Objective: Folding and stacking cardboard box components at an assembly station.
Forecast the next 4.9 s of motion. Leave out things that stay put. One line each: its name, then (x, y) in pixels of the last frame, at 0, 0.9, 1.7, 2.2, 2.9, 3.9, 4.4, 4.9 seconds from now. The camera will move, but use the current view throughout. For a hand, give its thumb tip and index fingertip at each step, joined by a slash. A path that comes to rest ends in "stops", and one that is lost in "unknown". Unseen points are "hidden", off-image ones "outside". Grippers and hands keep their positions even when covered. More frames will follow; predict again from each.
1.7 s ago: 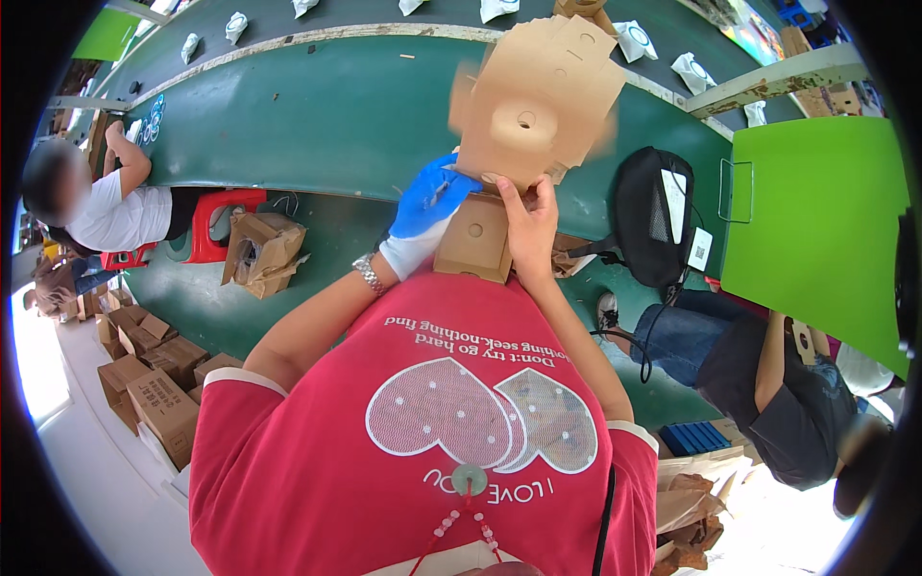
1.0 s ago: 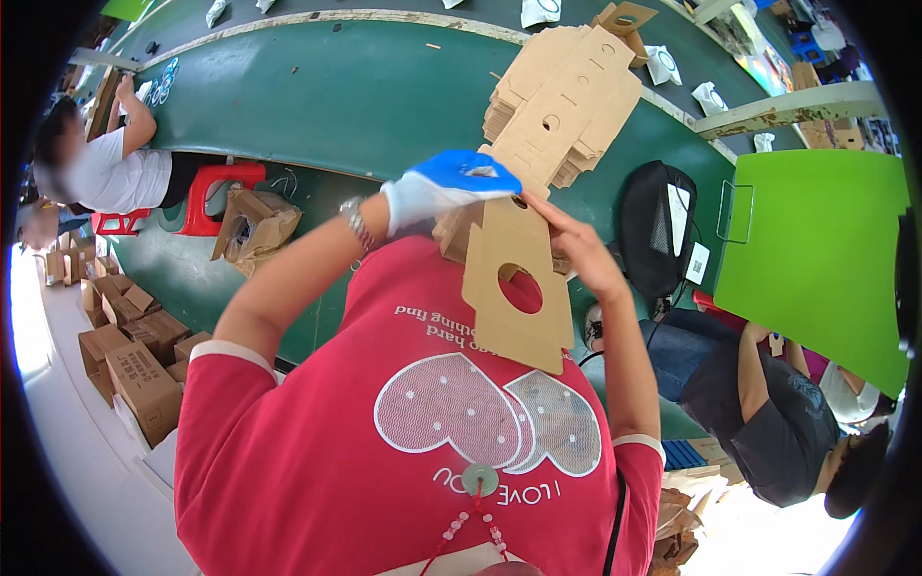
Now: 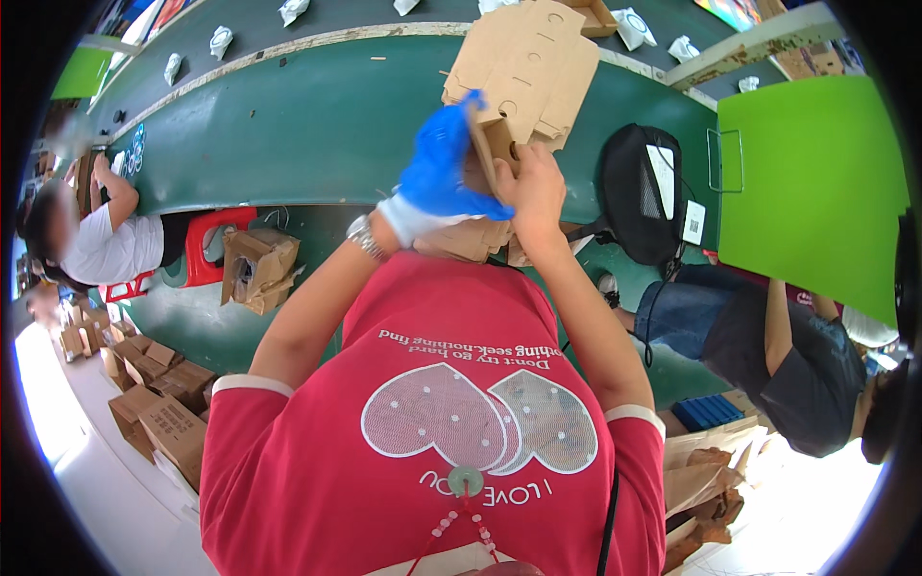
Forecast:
die-cut brown cardboard box: (493, 161) (480, 164) (464, 174) (467, 143) outside stops
die-cut brown cardboard box: (521, 79) (521, 79) (521, 79) (521, 79) (512, 127) (482, 109) (457, 164) (477, 200)
left hand: (505, 210)/(480, 107) (480, 188)/(485, 107) (471, 171)/(477, 146) (458, 169)/(460, 130) outside (472, 211)/(486, 175) (432, 121)/(458, 113) (458, 174)/(435, 105)
right hand: (503, 164)/(517, 159) (501, 160)/(515, 149) (496, 188)/(504, 156) (511, 162)/(521, 148) (491, 217)/(546, 202) (490, 179)/(485, 183) (594, 114)/(530, 100) (501, 176)/(505, 126)

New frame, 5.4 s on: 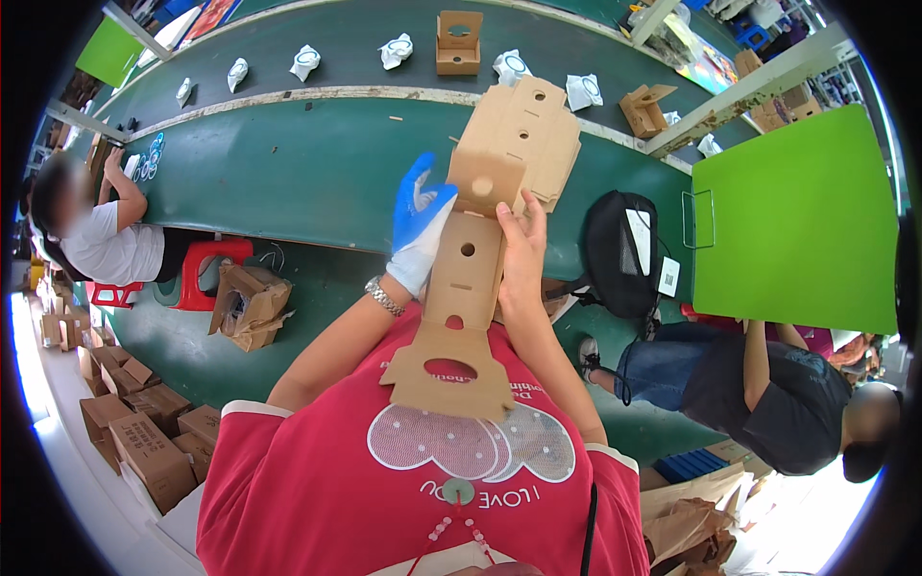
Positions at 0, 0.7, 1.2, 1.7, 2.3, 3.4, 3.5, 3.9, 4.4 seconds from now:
die-cut brown cardboard box: (467, 274) (464, 279) (442, 209) (429, 146) (451, 144) (490, 264) (491, 260) (497, 283) (472, 299)
left hand: (449, 187)/(442, 163) (469, 240)/(469, 222) (468, 136)/(486, 110) (469, 216)/(468, 174) (456, 198)/(465, 180) (476, 239)/(487, 230) (477, 232)/(476, 208) (463, 263)/(466, 236) (481, 276)/(475, 250)
right hand: (511, 204)/(507, 196) (493, 240)/(504, 221) (530, 196)/(538, 206) (491, 239)/(528, 168) (481, 242)/(528, 194) (517, 243)/(513, 238) (518, 232)/(538, 221) (491, 270)/(494, 245) (485, 269)/(492, 248)

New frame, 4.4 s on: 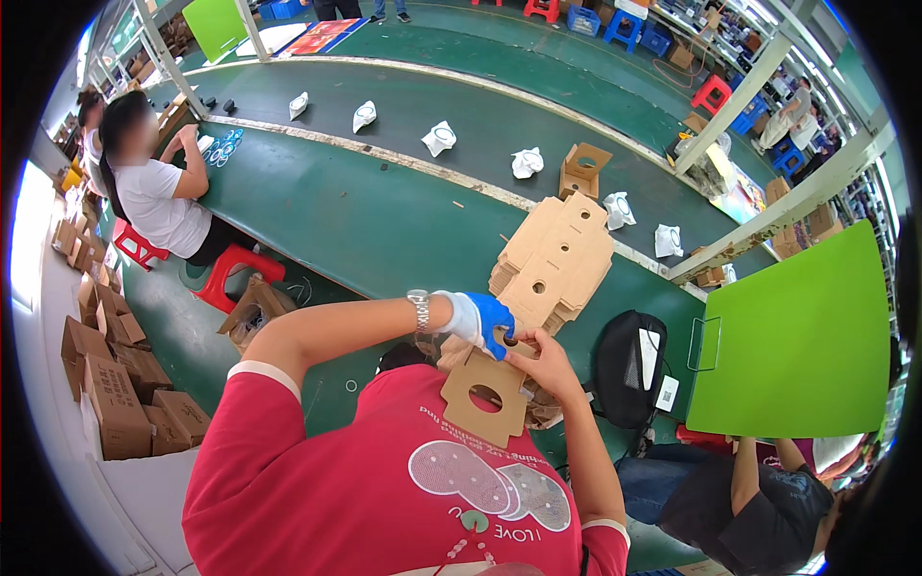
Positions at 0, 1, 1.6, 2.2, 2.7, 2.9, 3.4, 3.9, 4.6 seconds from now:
die-cut brown cardboard box: (487, 382) (539, 316) (520, 321) (503, 339) (516, 325) (516, 327) (524, 309) (565, 150) (565, 150)
left hand: (503, 361)/(501, 338) (535, 355)/(547, 274) (516, 356)/(524, 289) (485, 339)/(507, 300) (503, 324)/(511, 302) (503, 323)/(508, 303) (482, 319)/(484, 288) (506, 170)/(503, 171) (502, 350)/(477, 321)
right hand: (507, 356)/(517, 340) (526, 331)/(541, 331) (528, 330)/(539, 327) (525, 357)/(529, 330) (520, 332)/(526, 318) (516, 337)/(527, 324) (525, 319)/(541, 314) (581, 321)/(587, 320) (511, 358)/(549, 346)

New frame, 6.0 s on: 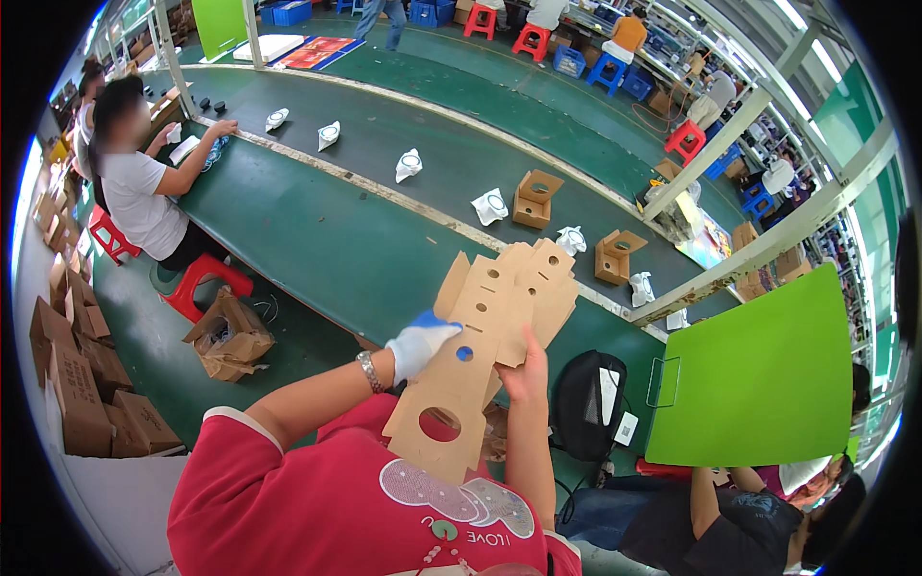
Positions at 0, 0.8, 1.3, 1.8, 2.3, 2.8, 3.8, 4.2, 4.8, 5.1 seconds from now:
die-cut brown cardboard box: (464, 346) (455, 366) (462, 400) (465, 410) (466, 398) (432, 377) (483, 330) (479, 355) (490, 347) (474, 404)
left hand: (460, 324)/(465, 316) (457, 313)/(465, 280) (462, 336)/(472, 348) (466, 342)/(466, 333) (471, 373)/(472, 366) (484, 296)/(498, 270) (462, 322)/(492, 327) (463, 373)/(469, 342) (460, 357)/(458, 331) (458, 369)/(472, 367)
right hand: (526, 333)/(512, 317) (476, 378)/(511, 335) (506, 370)/(498, 347) (525, 359)/(505, 358) (485, 377)/(503, 367) (536, 357)/(539, 362) (509, 375)/(525, 351) (477, 405)/(497, 368) (493, 371)/(498, 366) (483, 399)/(486, 383)

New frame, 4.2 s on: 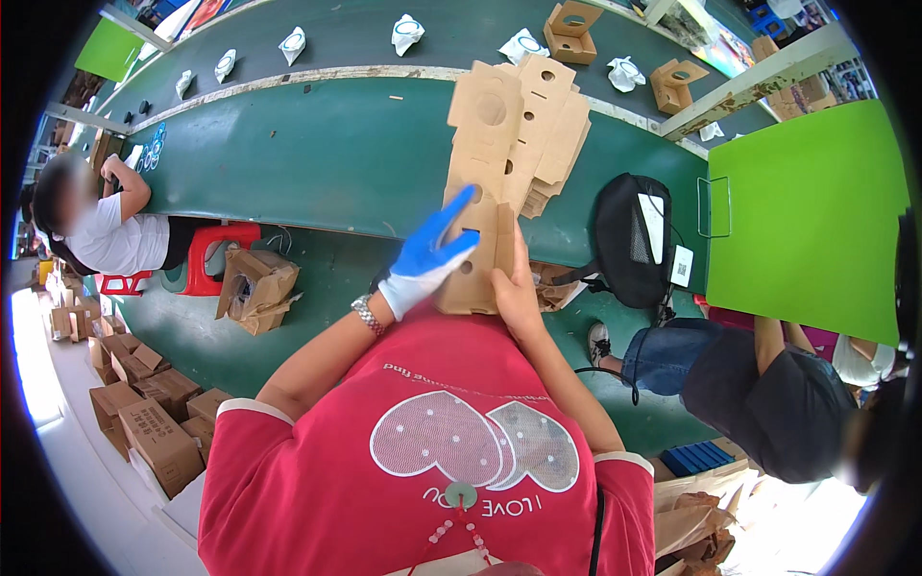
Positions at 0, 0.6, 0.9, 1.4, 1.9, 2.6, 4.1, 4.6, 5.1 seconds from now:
die-cut brown cardboard box: (480, 209) (487, 193) (489, 271) (493, 285) (473, 209) (457, 204) (484, 240) (486, 208) (422, 12)
left hand: (468, 236)/(465, 196) (461, 216)/(450, 185) (460, 233)/(479, 224) (485, 247)/(477, 236) (440, 257)/(417, 176) (469, 240)/(436, 171) (468, 218)/(470, 199) (437, 209)/(444, 174) (401, 40)/(405, 42)
right hand: (499, 268)/(512, 217) (506, 222)/(511, 214) (504, 260)/(502, 238) (488, 257)/(500, 236) (489, 205)/(508, 201) (485, 205)/(502, 196) (484, 225)/(500, 209) (491, 202)/(503, 195) (501, 216)/(538, 206)

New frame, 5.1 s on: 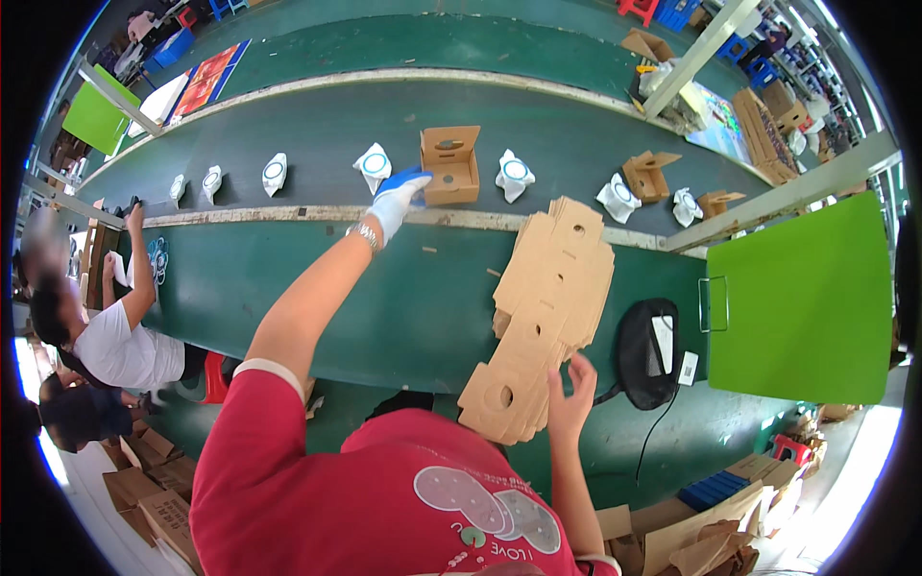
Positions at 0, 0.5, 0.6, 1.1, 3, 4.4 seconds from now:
die-cut brown cardboard box: (547, 305) (552, 299) (549, 299) (555, 325) (488, 342) (490, 426)
left hand: (424, 178)/(425, 174) (488, 363)/(483, 360) (514, 386)/(497, 375) (547, 412)/(507, 378) (453, 283)/(462, 261) (463, 377)/(472, 356)
right hand: (545, 372)/(574, 356) (526, 392)/(563, 370) (531, 393)/(560, 370) (547, 400)/(564, 382) (518, 389)/(492, 412) (550, 377)/(509, 376)

